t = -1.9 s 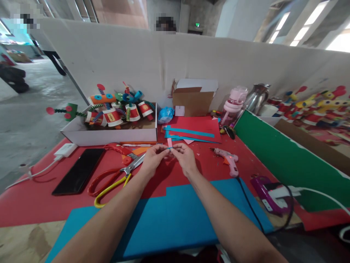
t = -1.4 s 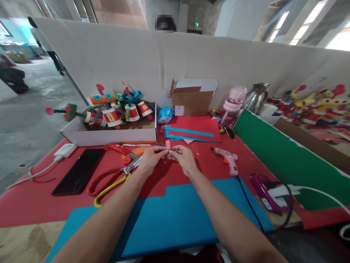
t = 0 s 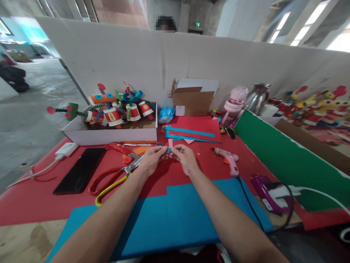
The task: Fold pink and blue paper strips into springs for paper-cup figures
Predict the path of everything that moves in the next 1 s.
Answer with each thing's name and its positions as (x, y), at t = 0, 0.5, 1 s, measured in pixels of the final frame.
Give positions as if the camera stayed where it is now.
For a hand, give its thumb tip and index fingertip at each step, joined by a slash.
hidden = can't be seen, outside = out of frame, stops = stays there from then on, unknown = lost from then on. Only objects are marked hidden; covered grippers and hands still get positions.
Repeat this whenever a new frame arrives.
right hand: (171, 147)/(173, 149) (170, 148)/(173, 149) (186, 145)/(187, 142)

